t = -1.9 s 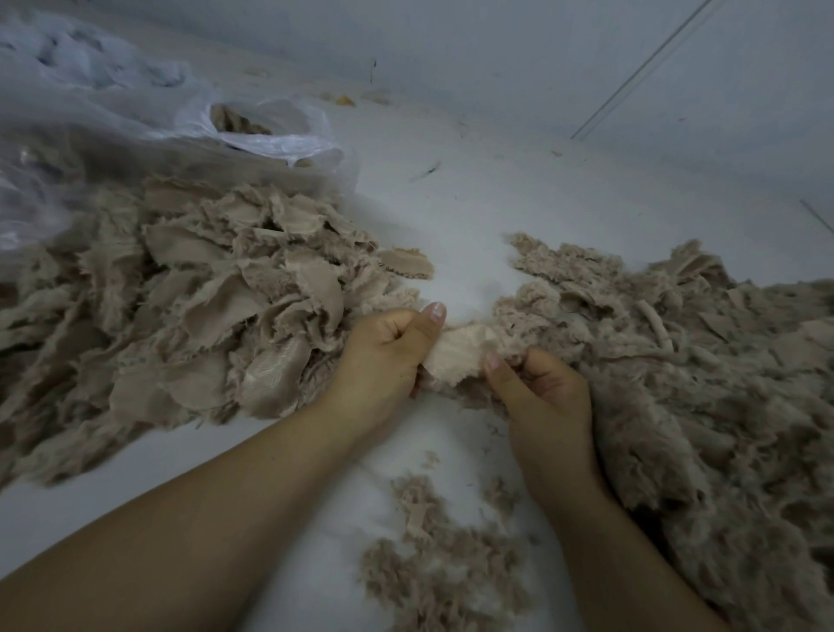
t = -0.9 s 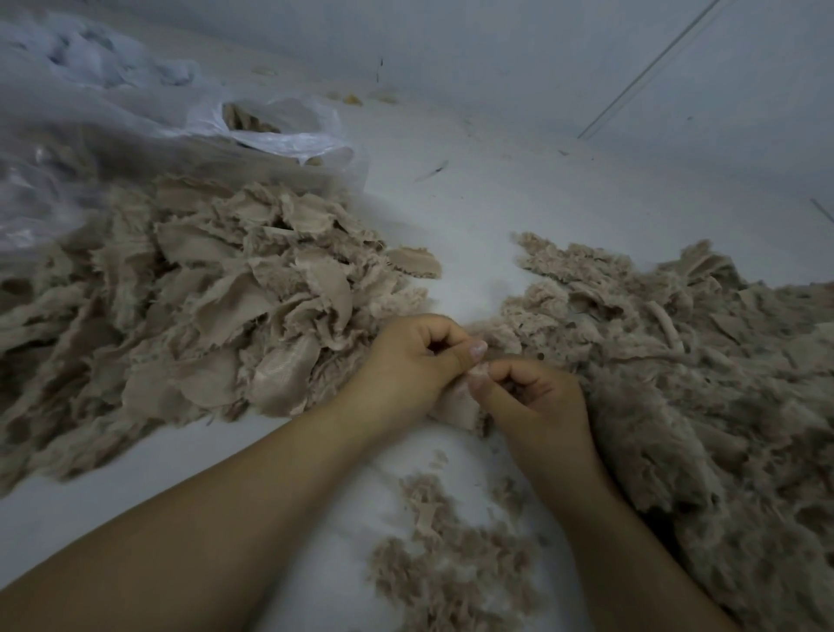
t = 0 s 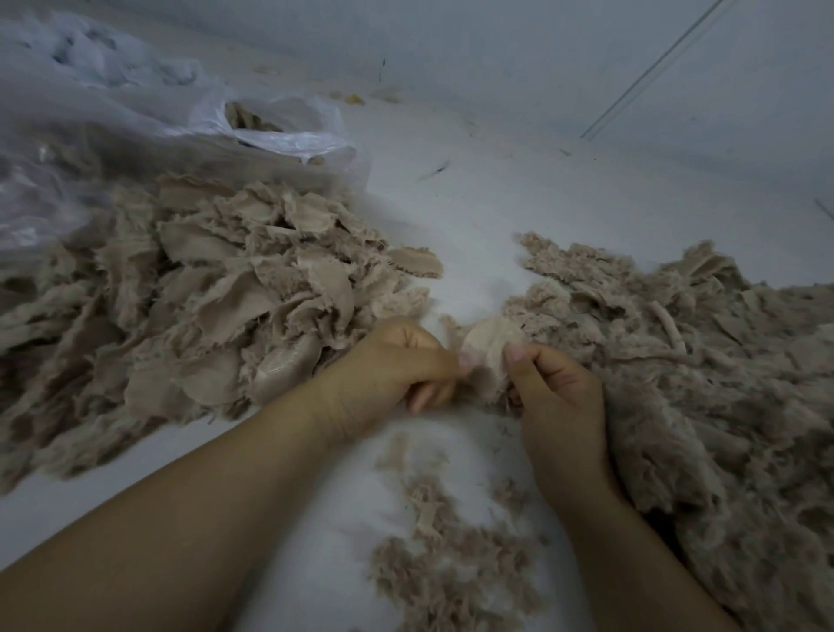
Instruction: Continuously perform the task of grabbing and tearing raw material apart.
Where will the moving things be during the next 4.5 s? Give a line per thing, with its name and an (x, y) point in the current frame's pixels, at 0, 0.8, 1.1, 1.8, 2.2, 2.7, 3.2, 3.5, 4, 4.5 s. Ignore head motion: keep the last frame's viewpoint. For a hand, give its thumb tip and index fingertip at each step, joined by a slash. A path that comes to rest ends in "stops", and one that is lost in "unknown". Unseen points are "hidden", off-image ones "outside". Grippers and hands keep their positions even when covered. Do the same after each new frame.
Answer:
beige frayed fabric scrap: (489, 349) (441, 287) stops
beige frayed fabric scrap: hidden (477, 383) (471, 364) (483, 380) (487, 379) (482, 375) (461, 373) (488, 345) (507, 337) (508, 328)
left hand: (479, 365)/(433, 405) (456, 376)/(443, 370) (457, 333)/(456, 342) (460, 343)/(484, 314) (472, 348)/(483, 345) (426, 308)/(432, 308) (450, 307)/(441, 353) (499, 374)/(472, 398) (492, 394)/(480, 405) (500, 342)/(470, 353)
right hand: (511, 346)/(499, 383) (494, 355)/(491, 367) (465, 373)/(475, 386) (493, 348)/(474, 373) (504, 351)/(481, 377) (502, 348)/(489, 388) (487, 359)/(470, 388) (516, 340)/(487, 378) (529, 335)/(488, 361) (524, 337)/(493, 366)

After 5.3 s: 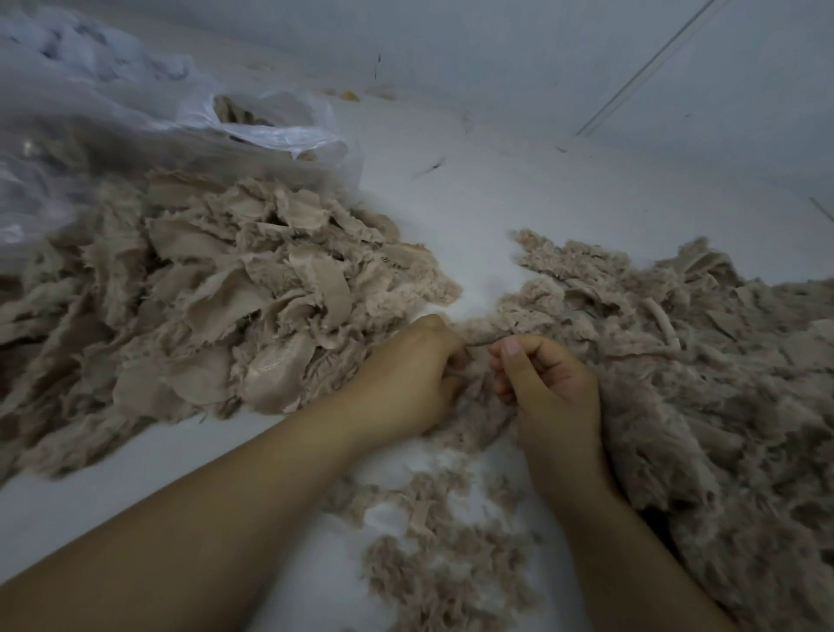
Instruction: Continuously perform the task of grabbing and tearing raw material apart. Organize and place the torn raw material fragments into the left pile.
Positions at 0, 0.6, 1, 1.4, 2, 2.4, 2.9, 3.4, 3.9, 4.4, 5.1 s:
beige frayed fabric scrap: (474, 381) (469, 328) (496, 341) (507, 346) (480, 356) (425, 301) (398, 231) (398, 231) (398, 231) (398, 231) hidden
beige frayed fabric scrap: hidden (468, 389) (468, 389) (468, 389) (468, 389) (468, 389) (482, 379) (497, 343) (480, 351) (502, 334) (376, 222)
left hand: (461, 370)/(455, 367) (446, 310)/(439, 320) (476, 345)/(483, 340) (479, 349)/(485, 348) (468, 333)/(472, 357) (420, 282)/(431, 266) (469, 356)/(460, 363) (483, 358)/(487, 363) (462, 316)/(466, 339) (500, 382)/(469, 405) (459, 292)/(438, 252)
right hand: (504, 342)/(490, 350) (497, 343)/(496, 326) (504, 345)/(486, 358) (505, 343)/(493, 360) (513, 338)/(485, 363) (504, 344)/(492, 361) (512, 342)/(494, 357) (496, 336)/(470, 368) (497, 346)/(471, 383) (527, 332)/(497, 379) (501, 343)/(481, 369)

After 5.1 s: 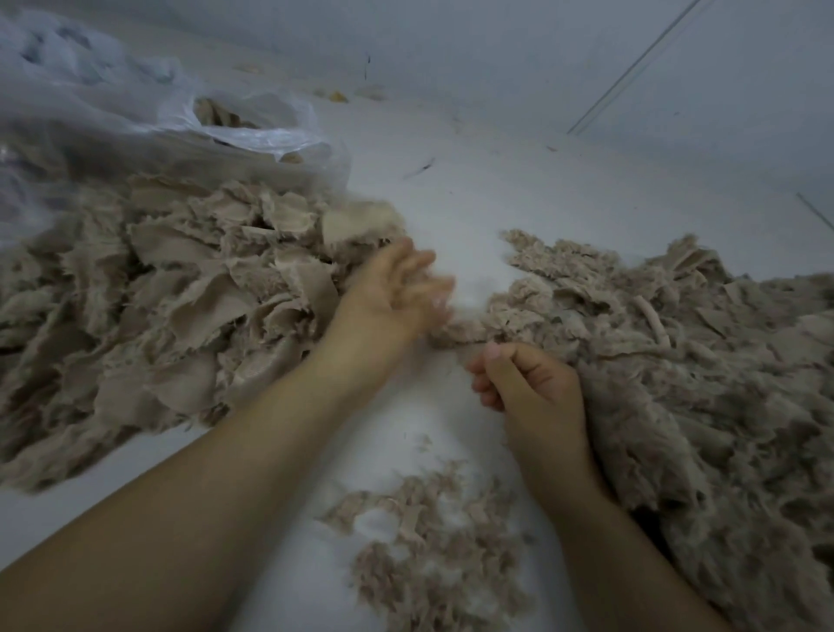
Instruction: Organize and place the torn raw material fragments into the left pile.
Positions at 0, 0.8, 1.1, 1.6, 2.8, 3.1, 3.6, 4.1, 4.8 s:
beige frayed fabric scrap: hidden (457, 356) (473, 356) (468, 349) (450, 379) (475, 350) (476, 346) (401, 212) hidden
left hand: (447, 293)/(425, 254) (403, 295)/(416, 307) (461, 327)/(460, 336) (461, 327)/(454, 355) (459, 329)/(453, 353) (429, 288)/(436, 337) (465, 357)/(464, 381) (430, 293)/(423, 262) (443, 321)/(449, 331)
right hand: (490, 345)/(470, 370) (491, 346)/(487, 324) (453, 370)/(457, 337) (478, 347)/(467, 379) (459, 361)/(457, 407) (498, 341)/(471, 374) (503, 339)/(481, 380) (520, 337)/(478, 344) (475, 351)/(463, 372)

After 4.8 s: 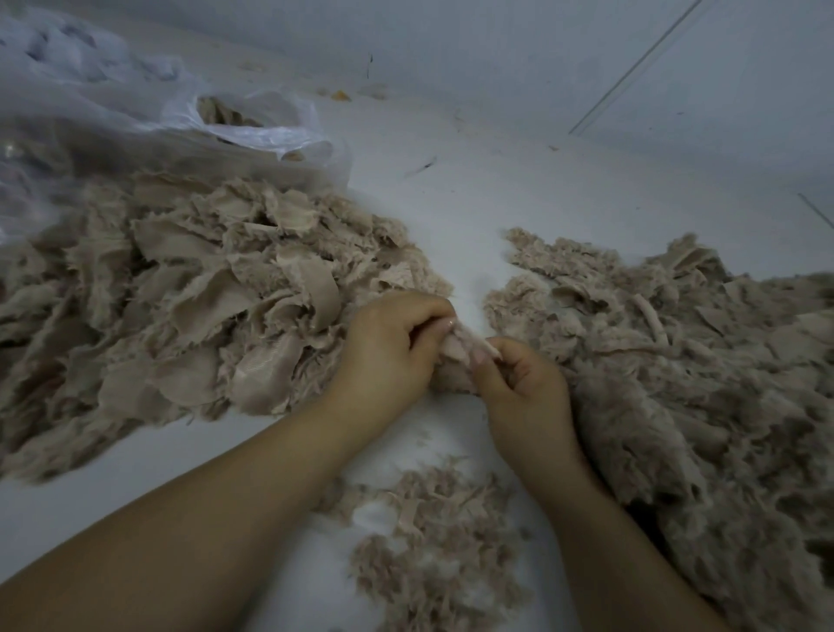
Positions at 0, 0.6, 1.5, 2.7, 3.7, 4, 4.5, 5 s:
beige frayed fabric scrap: (463, 353) (478, 361) (475, 342) (466, 347) (462, 345) (464, 337) (332, 212) hidden
beige frayed fabric scrap: hidden hidden hidden hidden hidden hidden (449, 370) (471, 361)
left hand: (443, 317)/(449, 328) (466, 336)/(474, 335) (457, 324)/(465, 330) (434, 306)/(437, 325) (462, 304)/(457, 347) (457, 304)/(455, 354) (443, 302)/(423, 264) (442, 333)/(462, 331)
right hand: (474, 348)/(463, 368) (503, 328)/(467, 370) (482, 343)/(495, 311) (490, 355)/(475, 346) (481, 346)/(475, 360) (473, 341)/(472, 370) (512, 334)/(489, 338) (489, 347)/(477, 353)

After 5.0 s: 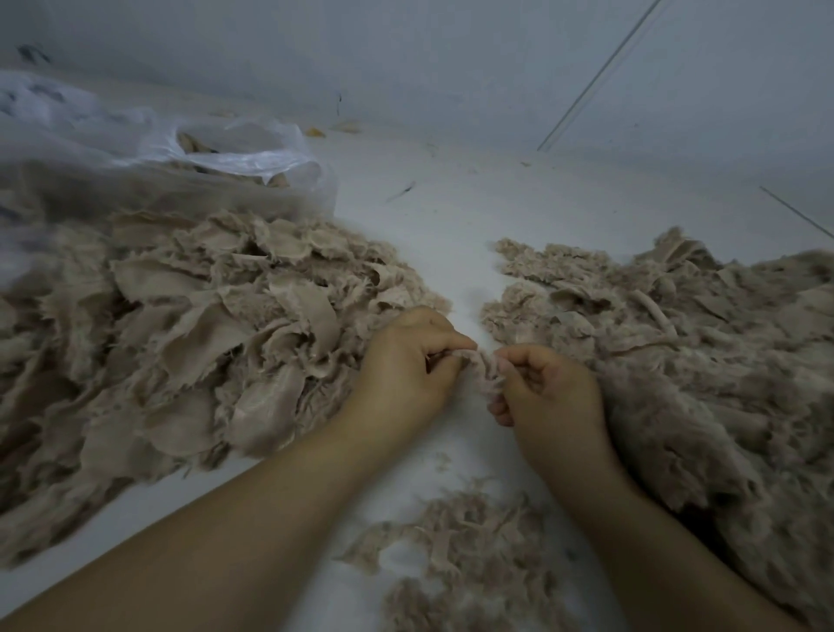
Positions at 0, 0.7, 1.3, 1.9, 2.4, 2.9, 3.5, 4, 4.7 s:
beige frayed fabric scrap: (483, 373) (477, 369) (481, 379) (482, 372) (513, 362) (521, 352) (515, 353) (468, 350) hidden
left hand: (449, 348)/(469, 343) (466, 321)/(475, 353) (456, 320)/(447, 359) (440, 317)/(436, 362) (495, 386)/(476, 408) (477, 358)/(462, 387) (521, 401)/(482, 429) (446, 320)/(434, 355) (450, 352)/(465, 344)
right hand: (498, 357)/(488, 365) (487, 357)/(482, 391) (493, 350)/(480, 375) (510, 335)/(492, 385) (538, 329)/(514, 376) (543, 329)/(506, 349) (542, 329)/(507, 368) (508, 353)/(482, 353) (496, 374)/(527, 309)

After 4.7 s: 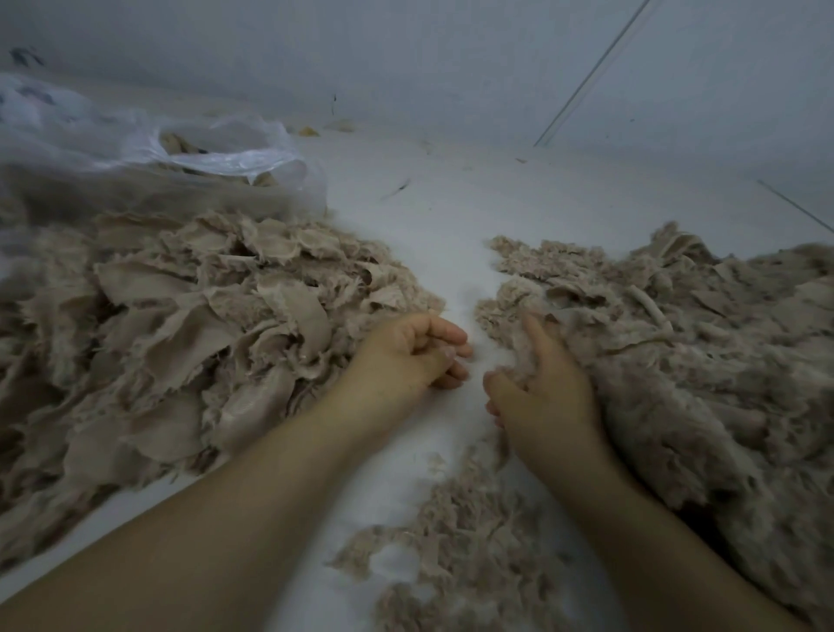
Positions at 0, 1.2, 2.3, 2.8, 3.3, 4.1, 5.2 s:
clump of beige fabric scraps: (521, 326) (513, 354) (533, 325) stops
beige frayed fabric scrap: hidden hidden (479, 354) (493, 358) (477, 354) (501, 352) hidden
left hand: (443, 351)/(458, 344) (454, 342)/(465, 337) (456, 345)/(486, 323) (454, 348)/(494, 277) (466, 351)/(477, 362) (479, 350)/(455, 407) (471, 373)/(494, 369)
right hand: (490, 373)/(521, 307) (492, 365)/(501, 323) (481, 351)/(466, 373) (492, 343)/(471, 381) (498, 342)/(485, 391) (510, 350)/(485, 383) (523, 334)/(498, 353)

